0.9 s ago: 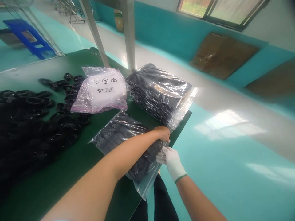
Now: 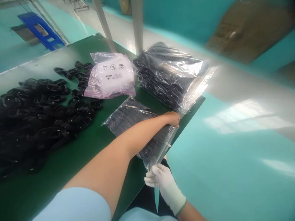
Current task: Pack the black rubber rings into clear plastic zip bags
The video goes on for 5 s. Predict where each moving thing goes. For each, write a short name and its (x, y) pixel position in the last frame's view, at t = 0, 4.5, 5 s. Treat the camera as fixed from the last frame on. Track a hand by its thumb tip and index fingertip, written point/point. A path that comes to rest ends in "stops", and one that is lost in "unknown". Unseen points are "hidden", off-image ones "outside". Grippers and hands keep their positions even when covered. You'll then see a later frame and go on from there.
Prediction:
clear zip bag filled with black rings: (140, 132) (174, 69) (174, 69)
empty clear zip bag: hidden (105, 89) (56, 153)
left hand: (178, 128)/(176, 126) (96, 111)/(99, 108) (80, 152)/(105, 136)

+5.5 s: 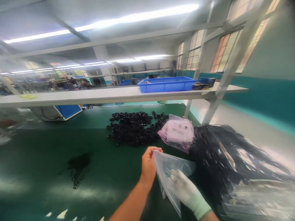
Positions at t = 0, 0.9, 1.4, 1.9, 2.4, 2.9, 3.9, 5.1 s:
empty clear zip bag: (171, 175) (176, 197) (132, 193) (134, 202) (140, 199) (138, 203) (138, 180) (152, 184)
left hand: (158, 152)/(160, 151) (174, 176)/(177, 179) (169, 177)/(171, 179) (170, 181)/(170, 183) (168, 176)/(167, 180) (166, 179)/(165, 182) (156, 154)/(155, 159) (146, 157)/(145, 158)
right hand: (180, 172)/(176, 175) (174, 180)/(171, 177) (170, 172)/(169, 174) (168, 171)/(169, 178) (167, 175)/(166, 177) (167, 179)/(168, 184) (166, 167)/(163, 167) (168, 191)/(166, 185)

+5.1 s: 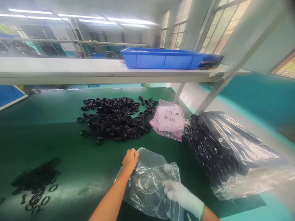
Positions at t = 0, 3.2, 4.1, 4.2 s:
empty clear zip bag: (150, 186) (160, 148) hidden hidden
heap of black rings: (116, 122) (116, 122) (123, 128) (120, 123)
left hand: (137, 154)/(136, 155) (92, 137)/(91, 136) unknown

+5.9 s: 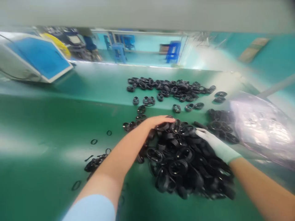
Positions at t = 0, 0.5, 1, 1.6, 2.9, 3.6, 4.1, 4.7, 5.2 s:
heap of black rings: (187, 160) (180, 157) (177, 147) (172, 130) (183, 156) (189, 157) stops
left hand: (177, 121)/(178, 120) (132, 122)/(133, 118) (147, 133)/(148, 125) (138, 112)/(133, 99) (185, 137)/(180, 133) outside outside outside outside

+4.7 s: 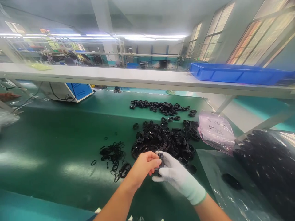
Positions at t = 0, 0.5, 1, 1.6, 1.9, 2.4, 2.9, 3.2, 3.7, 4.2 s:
black coiled ring bundle: (160, 164) (163, 169) (163, 177) (163, 174) (161, 175) (160, 174) (160, 173) (162, 168) (161, 167) (162, 174)
left hand: (158, 160)/(158, 162) (162, 164)/(160, 169) (155, 165)/(165, 163) (157, 164)/(159, 165) (158, 161)/(160, 160) (152, 167)/(155, 166) (152, 163)/(158, 163) (155, 165)/(157, 163) (161, 181)/(159, 181) (157, 165)/(156, 164)
right hand: (162, 172)/(158, 154) (166, 175)/(160, 159) (165, 184)/(158, 168) (166, 177)/(157, 166) (165, 177)/(156, 167) (162, 178)/(155, 167) (160, 178)/(155, 167) (164, 165)/(158, 161) (163, 167)/(158, 163) (166, 174)/(157, 166)

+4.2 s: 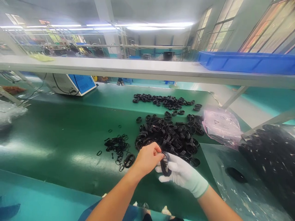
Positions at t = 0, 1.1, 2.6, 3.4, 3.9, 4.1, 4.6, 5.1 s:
black coiled ring bundle: (165, 165) (166, 163) (163, 161) (162, 161) (162, 157) stops
left hand: (160, 156)/(160, 154) (161, 157)/(160, 155) (161, 157)/(160, 152) (156, 151)/(160, 153) (155, 150)/(159, 151) (157, 151)/(160, 154) (157, 151)/(161, 150) (164, 171)/(163, 169)
right hand: (170, 164)/(161, 156) (170, 164)/(160, 155) (165, 162)/(160, 153) (163, 163)/(159, 153) (161, 163)/(159, 151) (160, 164)/(158, 153) (161, 164)/(157, 152) (166, 156)/(159, 151)

